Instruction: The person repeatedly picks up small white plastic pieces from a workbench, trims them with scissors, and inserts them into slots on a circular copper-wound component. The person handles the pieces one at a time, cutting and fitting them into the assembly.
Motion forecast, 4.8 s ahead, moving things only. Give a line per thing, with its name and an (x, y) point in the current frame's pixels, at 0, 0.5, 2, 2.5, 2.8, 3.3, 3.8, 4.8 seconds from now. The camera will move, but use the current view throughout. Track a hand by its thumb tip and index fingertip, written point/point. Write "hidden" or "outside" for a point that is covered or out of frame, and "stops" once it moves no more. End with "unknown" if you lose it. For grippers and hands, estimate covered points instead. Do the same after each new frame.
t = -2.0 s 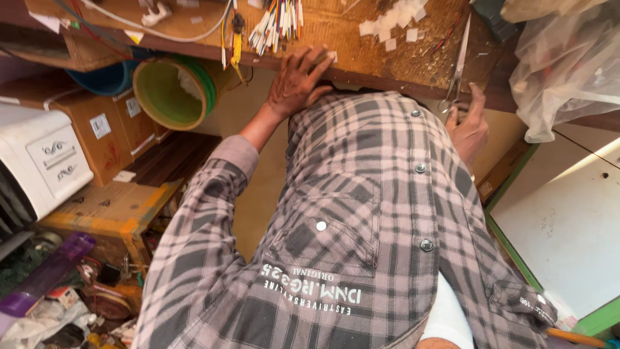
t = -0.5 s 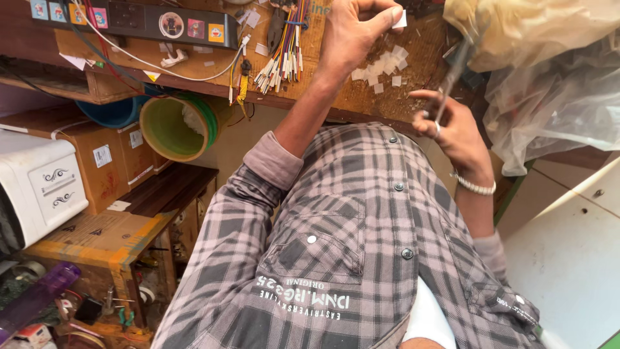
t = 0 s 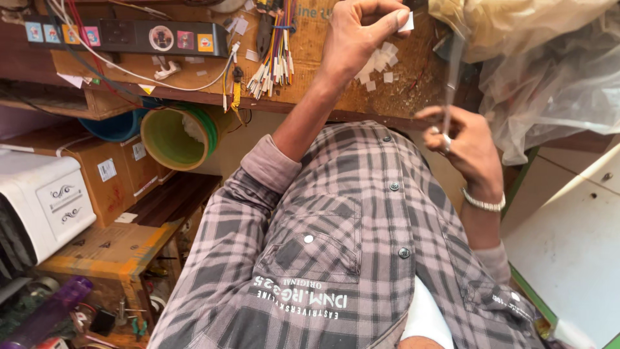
long metal scissors: (451, 92) (417, 79) (416, 85) (416, 83) (415, 81) (420, 78) (418, 80) (437, 57)
small white plastic piece: (407, 21) (408, 22) (411, 26) (411, 23) (411, 23) (415, 19) (403, 26) (360, 19)
left hand: (404, 12)/(407, 10) (404, 11)/(406, 11) (408, 14)/(406, 15) (408, 10)/(407, 13) (409, 9)/(408, 12) (410, 8)/(413, 9) (396, 19)/(397, 25) (361, 22)/(363, 0)
right hand: (422, 141)/(422, 118) (402, 137)/(403, 129) (396, 139)/(399, 132) (396, 136)/(399, 131) (395, 135)/(400, 133) (396, 132)/(401, 134) (398, 131)/(402, 133) (408, 111)/(407, 97)

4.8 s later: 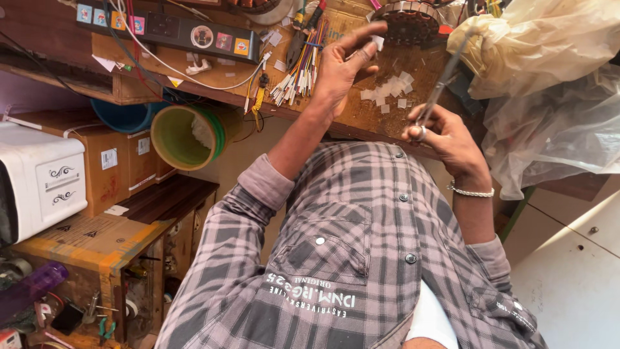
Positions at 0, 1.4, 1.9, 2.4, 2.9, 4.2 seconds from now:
long metal scissors: (441, 85) (403, 98) (402, 98) (405, 93) (431, 118) hidden
small white plastic piece: (377, 43) (393, 49) (393, 49) (388, 39) (382, 61) (400, 63)
left hand: (378, 46)/(381, 27) (389, 40)/(391, 43) (390, 41)/(391, 46) (384, 32)/(386, 33) (376, 58)/(378, 54) (394, 62)/(395, 63)
right hand: (411, 130)/(411, 119) (399, 151)/(394, 141) (397, 152)/(394, 146) (400, 148)/(397, 144) (428, 148)/(437, 139) (408, 72)/(409, 60)

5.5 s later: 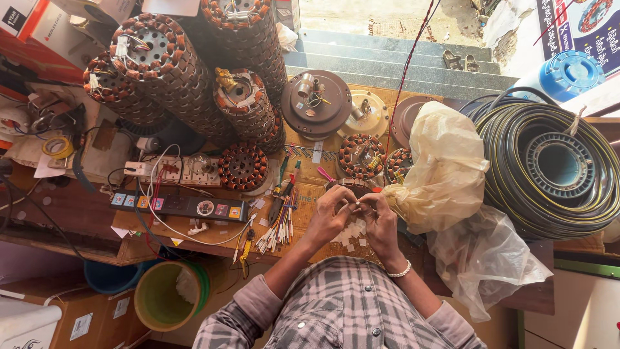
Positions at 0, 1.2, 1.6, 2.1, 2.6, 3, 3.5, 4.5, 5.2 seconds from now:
small white plastic piece: (357, 202) (357, 217) (355, 213) (351, 210) (356, 213) (353, 220) (355, 205) (360, 179) (353, 182)
left hand: (354, 205)/(353, 202) (355, 216)/(356, 216) (354, 214)/(354, 215) (348, 212)/(342, 214) (353, 215)/(352, 214) (352, 226)/(350, 218) (358, 224)/(353, 217) (352, 182)/(352, 169) (353, 188)/(352, 175)
right hand: (360, 204)/(360, 199) (358, 222)/(359, 216) (358, 220)/(358, 214) (355, 210)/(352, 210) (360, 216)/(358, 212) (359, 224)/(356, 222) (367, 223)/(366, 227) (367, 181)/(365, 179) (360, 182)/(357, 181)

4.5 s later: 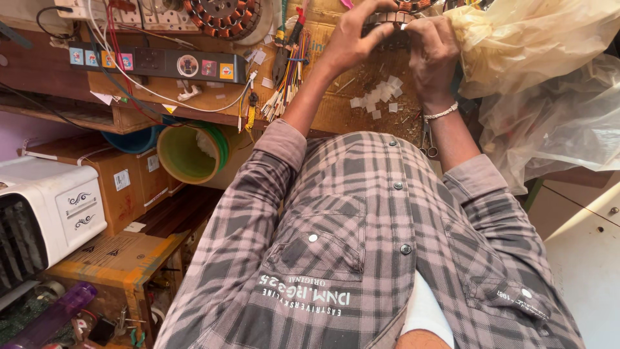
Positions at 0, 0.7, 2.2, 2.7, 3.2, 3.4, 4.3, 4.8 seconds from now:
small white plastic piece: (403, 26) (392, 31) (396, 40) (397, 37) (398, 33) (397, 32) hidden hidden
circular copper-wound stator: (392, 26) (386, 33) (388, 43) hidden hidden hidden (377, 48) (397, 39)
left hand: (389, 29)/(392, 5) (388, 39)/(389, 17) (386, 43)/(391, 41) unknown
right hand: (413, 30)/(412, 25) (402, 30)/(398, 30) (401, 42)/(395, 39) (401, 41)/(392, 34) (398, 42)/(390, 37) (396, 42)/(389, 40) (390, 41)/(387, 36) (395, 42)/(391, 35)

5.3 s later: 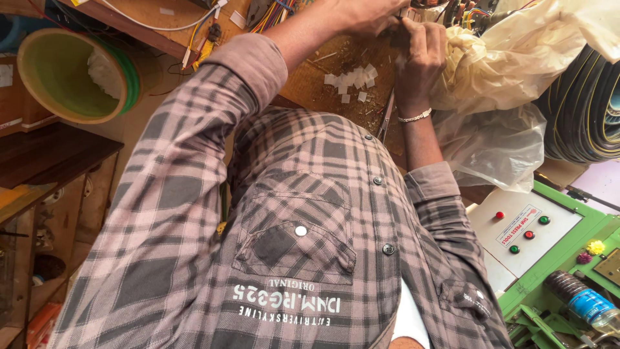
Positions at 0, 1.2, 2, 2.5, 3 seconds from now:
circular copper-wound stator: (402, 22) (391, 18) (401, 23) (398, 23) (403, 5)
left hand: (396, 25)/(399, 9) (387, 31)/(385, 7) (397, 34)/(394, 11) (392, 30)/(392, 12) unknown
right hand: (407, 33)/(407, 20) (393, 31)/(407, 9) (399, 33)/(412, 11) (401, 26)/(407, 13) (399, 28)/outside

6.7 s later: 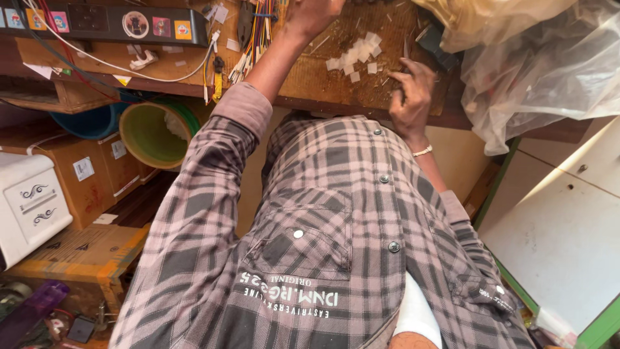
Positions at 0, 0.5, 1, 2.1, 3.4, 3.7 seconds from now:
long metal scissors: (406, 66) (406, 66) (406, 66) (412, 92) (337, 54) (330, 54)
small white plastic piece: hidden hidden hidden (324, 106) (332, 7) (326, 6)
right hand: (403, 92)/(393, 77) (411, 107)/(424, 96) (407, 113)/(417, 97) (417, 123)/(426, 103) (359, 113)/(355, 109) (355, 114)/(351, 109)

